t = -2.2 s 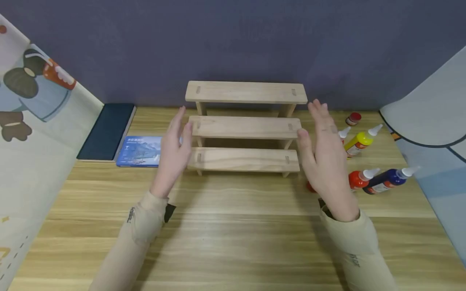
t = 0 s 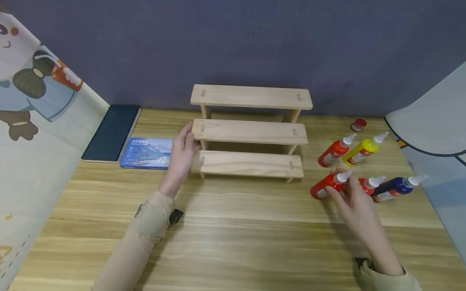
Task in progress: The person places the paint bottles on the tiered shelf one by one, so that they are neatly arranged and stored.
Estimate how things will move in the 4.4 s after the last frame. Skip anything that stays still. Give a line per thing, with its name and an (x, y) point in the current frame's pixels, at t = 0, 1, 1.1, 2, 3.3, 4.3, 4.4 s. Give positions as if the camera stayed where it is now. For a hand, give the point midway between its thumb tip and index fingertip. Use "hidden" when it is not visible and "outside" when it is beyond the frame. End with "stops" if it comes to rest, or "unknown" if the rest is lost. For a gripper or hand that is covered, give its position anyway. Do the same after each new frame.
red paint bottle: (327, 186) (328, 186) (328, 185) (324, 180) (317, 144) (302, 122) (302, 123)
right hand: (335, 179) (334, 182) (334, 182) (334, 178) (327, 137) (310, 111) (310, 112)

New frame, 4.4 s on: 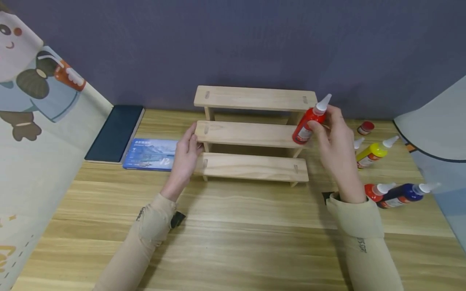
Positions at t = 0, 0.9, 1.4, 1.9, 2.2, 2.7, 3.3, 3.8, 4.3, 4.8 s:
orange-red paint bottle: (370, 192) (370, 192) (370, 192) (370, 192) (370, 192) (362, 196) (362, 197) (361, 197) (356, 191) (347, 179)
right hand: (316, 114) (320, 111) (358, 119) (395, 148) (392, 171) (376, 188) (375, 192) (376, 190) (370, 181) (359, 168)

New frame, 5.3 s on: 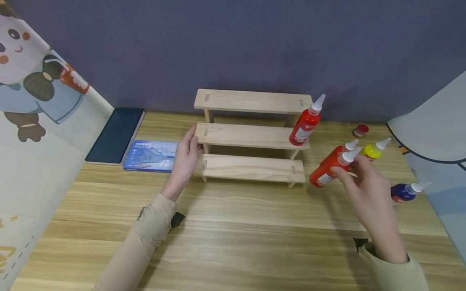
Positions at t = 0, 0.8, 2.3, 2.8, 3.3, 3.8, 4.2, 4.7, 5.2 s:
orange-red paint bottle: (328, 171) (297, 152) (257, 125) stops
right hand: (341, 162) (305, 143) (260, 112) (256, 112) (256, 111) (264, 111) (286, 116) (320, 123) (357, 132)

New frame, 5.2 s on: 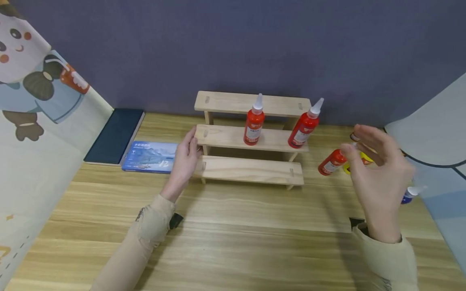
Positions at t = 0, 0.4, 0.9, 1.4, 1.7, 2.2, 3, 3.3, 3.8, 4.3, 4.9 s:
dark blue paint bottle: (406, 196) (406, 196) (406, 196) (406, 196) (406, 196) (406, 196) (395, 212) (396, 212) (395, 213) (393, 213) (376, 215)
right hand: (355, 135) (381, 149) (407, 161) (414, 164) (438, 168) (438, 184) (412, 192) (409, 194) (408, 196) (408, 187) (382, 172)

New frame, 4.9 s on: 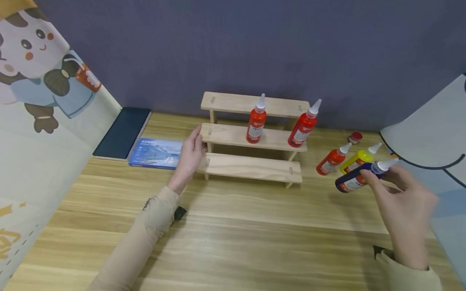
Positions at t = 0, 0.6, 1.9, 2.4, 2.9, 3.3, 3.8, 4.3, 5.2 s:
dark blue paint bottle: (357, 178) (326, 172) (275, 154) (254, 146) (234, 137) (222, 128) (214, 124) stops
right hand: (375, 169) (340, 162) (281, 144) (255, 132) (233, 122) (220, 116) (210, 111) (208, 108) (220, 109)

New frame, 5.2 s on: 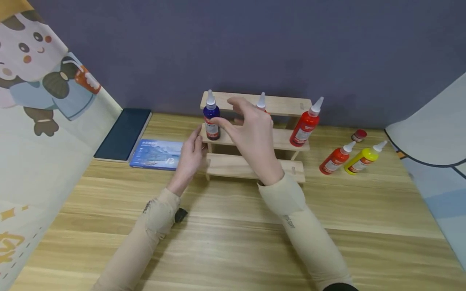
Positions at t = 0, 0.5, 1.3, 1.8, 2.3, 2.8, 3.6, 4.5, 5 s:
right hand: (219, 109) (251, 123) (308, 132) (338, 138) (355, 142) (355, 148) (347, 153) (343, 159) (343, 158)

